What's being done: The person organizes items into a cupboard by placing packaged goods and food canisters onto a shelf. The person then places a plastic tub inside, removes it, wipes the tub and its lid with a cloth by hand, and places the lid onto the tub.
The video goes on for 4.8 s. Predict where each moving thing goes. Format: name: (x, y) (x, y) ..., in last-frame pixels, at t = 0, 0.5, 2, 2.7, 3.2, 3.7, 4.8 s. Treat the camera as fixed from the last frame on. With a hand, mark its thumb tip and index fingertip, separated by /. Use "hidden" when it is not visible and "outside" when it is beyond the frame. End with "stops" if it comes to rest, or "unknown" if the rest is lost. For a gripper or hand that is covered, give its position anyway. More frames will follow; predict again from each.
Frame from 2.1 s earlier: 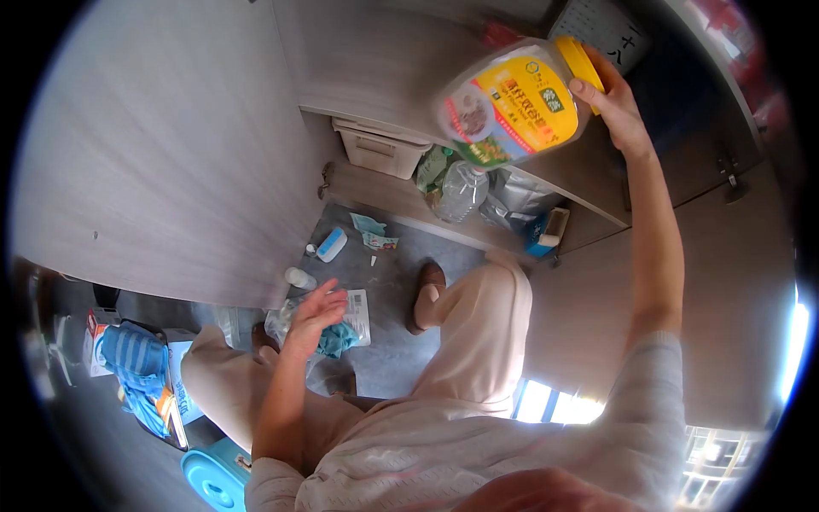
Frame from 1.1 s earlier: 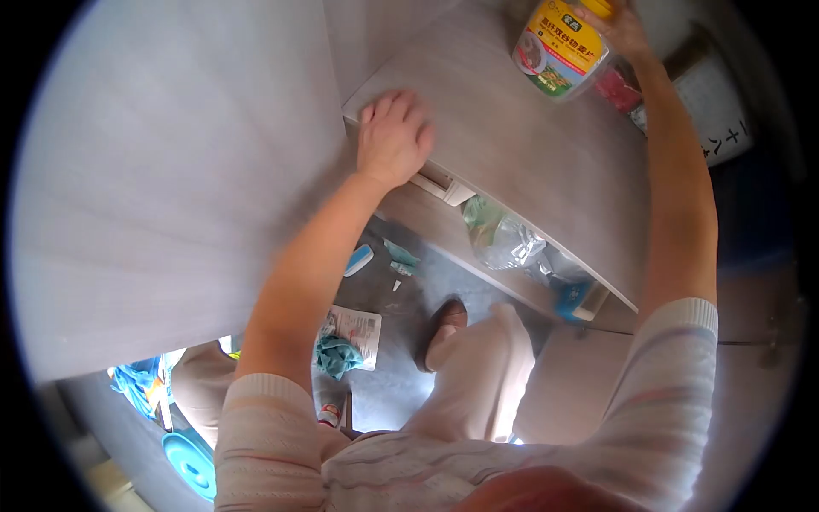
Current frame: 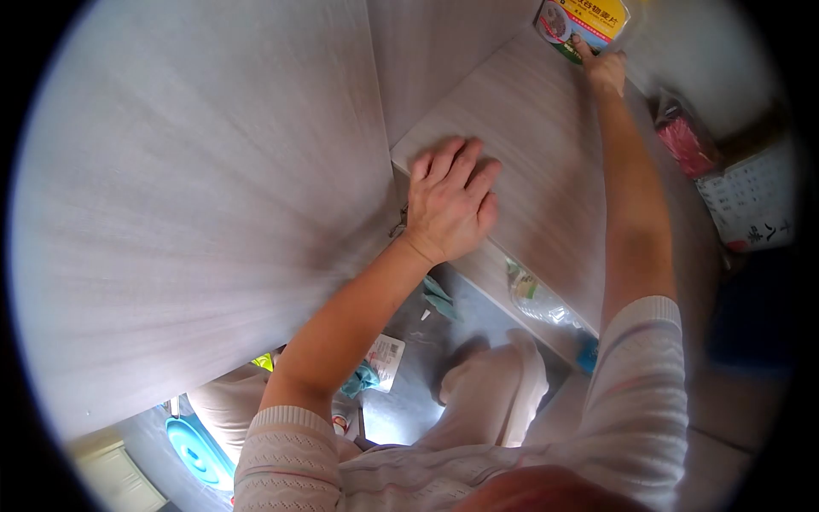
clear canister with red lid: hidden hidden hidden hidden (245, 496) (245, 496) outside
left hand: (489, 197)/(497, 165) (488, 197)/(498, 169) (514, 218)/(523, 193) unknown
right hand: (571, 38)/(621, 54) (575, 49)/(617, 52) (542, 438)/(546, 429) unknown

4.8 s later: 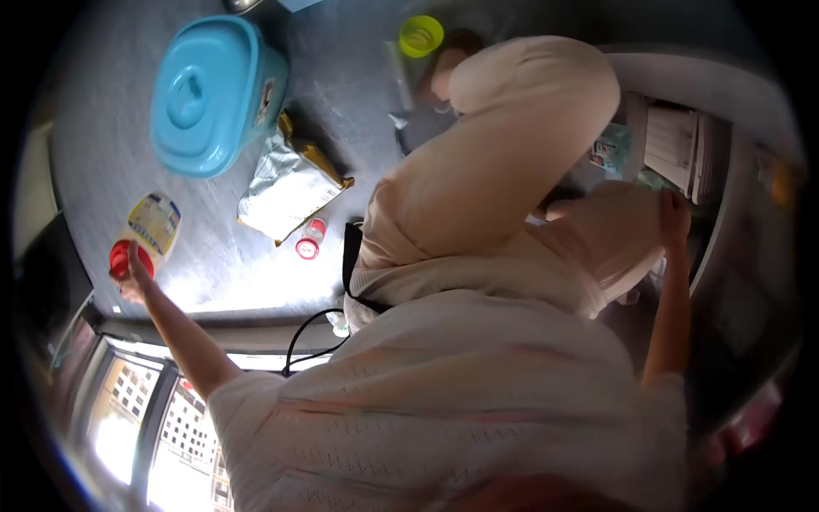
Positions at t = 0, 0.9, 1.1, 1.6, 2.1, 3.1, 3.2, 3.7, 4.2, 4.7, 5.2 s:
clear canister with red lid: (147, 233) (731, 236) (739, 250) (761, 304) (762, 274) (768, 224) stops
left hand: (135, 240)/(112, 271) (758, 245)/(779, 164) (757, 276)/(784, 229) (769, 312)/(790, 281) (766, 277)/(784, 276) (738, 198)/(750, 188) (739, 197)/(750, 189) (739, 197)/(750, 190) (739, 195)/(748, 187) (576, 127)/(580, 117) outside
right hand: (665, 192)/(664, 193) (720, 270)/(698, 218) (715, 274)/(698, 232) (719, 295)/(739, 299) (749, 265)/(758, 279) (753, 214)/(753, 227) (755, 213)/(754, 227) (754, 215)/(753, 227) (746, 215)/(748, 214) (713, 219)/(732, 211) (712, 205)/(728, 200)

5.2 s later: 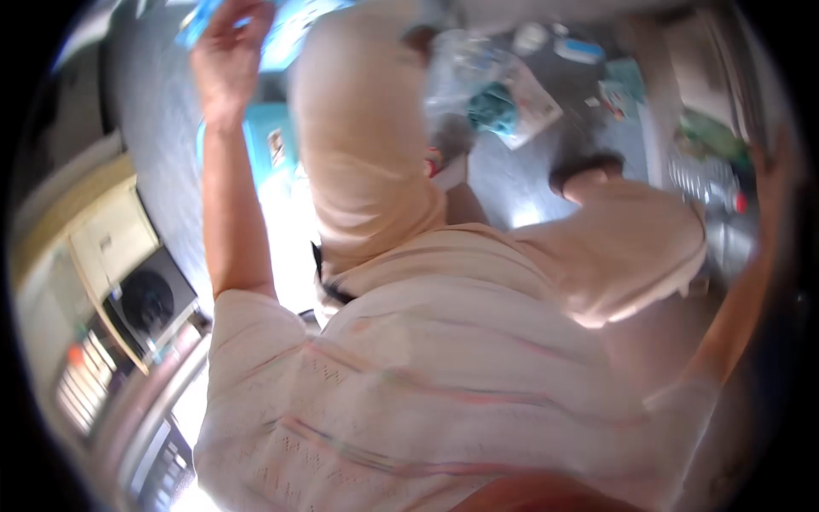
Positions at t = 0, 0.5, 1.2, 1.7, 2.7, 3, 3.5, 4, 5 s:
blue plastic tub: (271, 143) (271, 143) (260, 171) (218, 246) (227, 181) (269, 148) (264, 142) (201, 166) hidden
blue plastic tub lid: (205, 147) (205, 147) (196, 166) (154, 232) (271, 135) outside outside (278, 116) (117, 276)
left hand: (262, 13)/outside (232, 200)/(233, 201) (205, 202)/(212, 193) (165, 239)/(167, 225) (191, 191)/(199, 185) (184, 205)/(192, 194) (175, 210)/(184, 200) (159, 214)/(182, 203) (120, 300)/(116, 262)
right hand: (759, 136)/(777, 122) (755, 144)/(780, 132) (755, 147)/(780, 132) (327, 97)/(310, 72) (252, 141)/(247, 106) (260, 46)/(264, 21) (229, 68)/(239, 33) (241, 126)/(234, 88) (447, 281)/(375, 204)

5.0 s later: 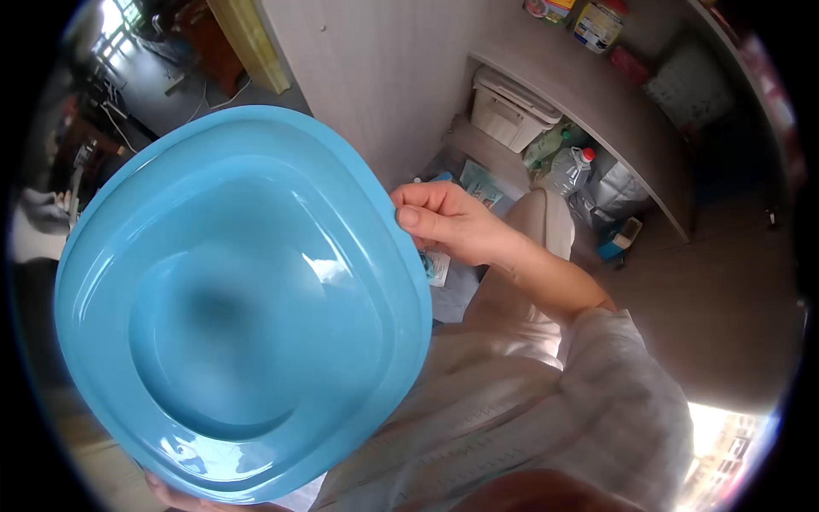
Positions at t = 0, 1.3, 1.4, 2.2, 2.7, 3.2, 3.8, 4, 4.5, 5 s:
blue plastic tub: hidden (584, 46) (585, 43) (585, 36) (590, 39) (680, 124) (705, 150) (706, 152) (700, 141) (692, 142)
blue plastic tub lid: (243, 305) outside outside outside outside (696, 82) (720, 114) stops
left hand: (172, 452)/(164, 417) outside outside outside outside (698, 88)/(679, 88) (729, 127)/(713, 124) (730, 129)/(715, 127) (707, 92)/(679, 75) (721, 99)/(698, 91)
right hand: (403, 209)/(378, 225) (540, 108)/(532, 111) (542, 105)/(534, 108) (547, 104)/(541, 107) (559, 109)/(554, 112) (577, 122)/(570, 123) (580, 127)/(571, 121) (577, 125)/(567, 118) (594, 126)/(587, 130) (589, 121)/(580, 123)

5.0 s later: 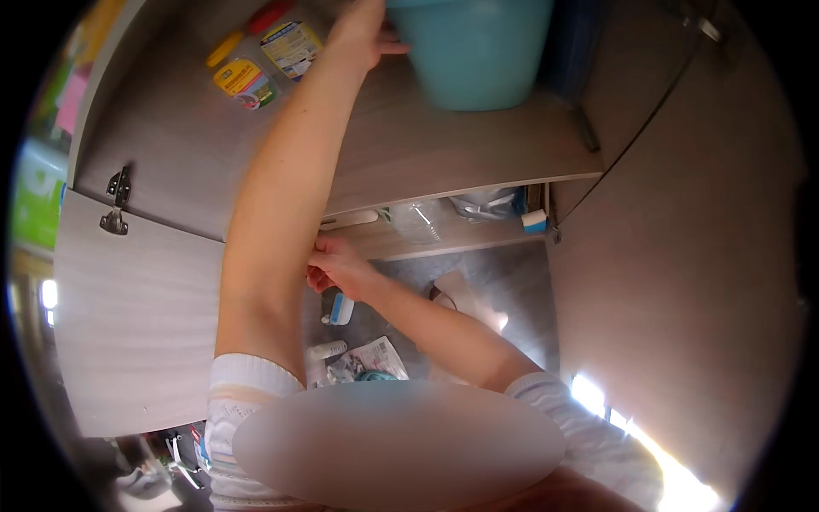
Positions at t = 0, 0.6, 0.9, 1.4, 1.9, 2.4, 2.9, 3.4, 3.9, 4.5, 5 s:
blue plastic tub: (476, 51) (481, 51) (488, 51) (488, 51) (488, 51) (488, 51) (477, 46) (442, 146) (431, 313) (422, 416) (411, 435)
blue plastic tub lid: outside outside outside outside outside (371, 17) (342, 73) (311, 152) (290, 408) (333, 404) (325, 430)
teal cleaning cloth: (375, 376) (375, 376) (375, 376) (375, 376) (375, 376) (375, 376) (375, 376) (376, 381) (383, 387) (332, 415) (371, 387)
left hand: outside outside/(354, 3) (315, 30)/(323, 42) (286, 225)/(289, 213) (339, 362)/(341, 355) (341, 405)/(342, 400) (342, 406)/(345, 403) (381, 399)/(384, 389) (364, 378)/(362, 371) (323, 421)/(327, 410) (352, 374)/(345, 351)
right hand: (301, 253)/(301, 259) (296, 253)/(295, 261) (299, 254)/(299, 259) (307, 254)/(305, 257) (322, 235)/(326, 249) (467, 48)/(451, 48) (478, 10)/(463, 12) (511, 333)/(501, 208) (371, 463)/(373, 429) (372, 412)/(373, 411) (378, 447)/(377, 441)

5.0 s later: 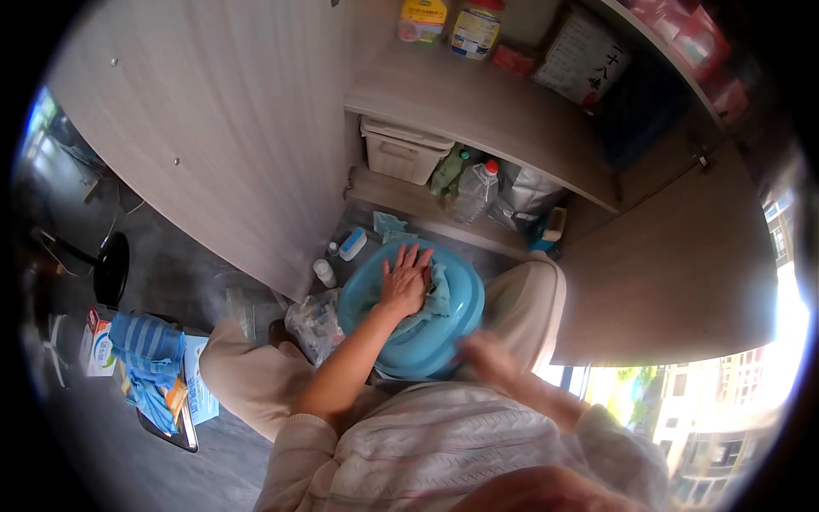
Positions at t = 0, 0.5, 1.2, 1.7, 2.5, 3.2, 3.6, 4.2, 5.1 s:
blue plastic tub: (422, 372) hidden hidden hidden hidden hidden hidden hidden (421, 299)
blue plastic tub lid: (412, 308) (399, 321) (387, 331) (377, 327) (383, 328) (386, 334) (397, 321) (417, 289) (425, 294)
teal cleaning cloth: (420, 301) (446, 299) (348, 352) (373, 379) (392, 323) (325, 325) (322, 332) (373, 324) (470, 307)
left hand: (431, 272)/(427, 250) (462, 275)/(452, 248) (336, 314)/(323, 306) (410, 363)/(392, 328) (456, 306)/(451, 282) (322, 279)/(324, 289) (310, 295)/(314, 305) (365, 301)/(359, 302) (387, 303)/(386, 316)
right hand: (462, 339)/(454, 337) (454, 356)/(443, 349) (438, 354)/(430, 361) (438, 349)/(430, 356) (439, 354)/(429, 363) (440, 357)/(431, 366) (457, 333)/(447, 344) (480, 271)/(476, 277) (488, 280)/(487, 275)

